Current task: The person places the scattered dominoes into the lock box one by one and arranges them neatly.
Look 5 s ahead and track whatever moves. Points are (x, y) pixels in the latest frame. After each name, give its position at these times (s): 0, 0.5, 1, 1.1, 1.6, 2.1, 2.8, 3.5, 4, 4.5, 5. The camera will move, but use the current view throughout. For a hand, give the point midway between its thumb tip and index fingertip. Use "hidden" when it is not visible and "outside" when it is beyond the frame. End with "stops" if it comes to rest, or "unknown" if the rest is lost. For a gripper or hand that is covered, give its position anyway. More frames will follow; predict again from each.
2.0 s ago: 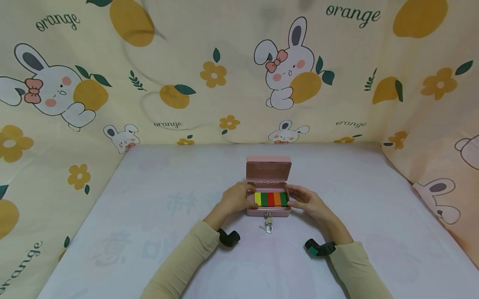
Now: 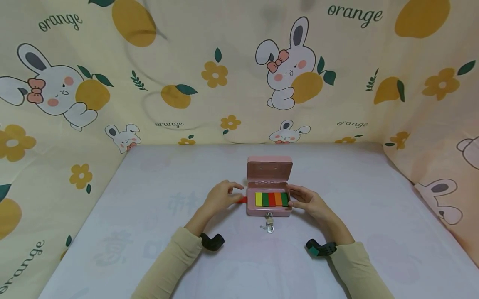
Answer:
left hand: (247, 193) (244, 194) (241, 198) (241, 198) (240, 200) (239, 201) (238, 203) (237, 202) stops

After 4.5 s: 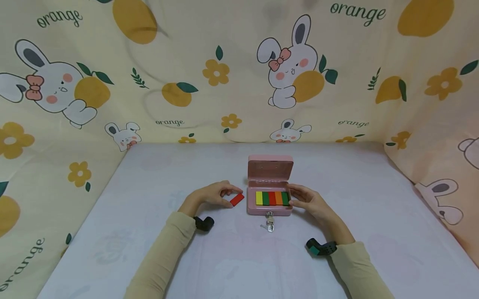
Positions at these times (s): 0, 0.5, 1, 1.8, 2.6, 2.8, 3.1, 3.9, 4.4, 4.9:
red domino: (237, 199) (236, 199) (237, 197) (237, 197) (240, 192) (243, 192) (245, 191) (252, 193) stops
left hand: (241, 200) (241, 200) (242, 198) (242, 197) (246, 193) (248, 193) (250, 192) (258, 194) stops

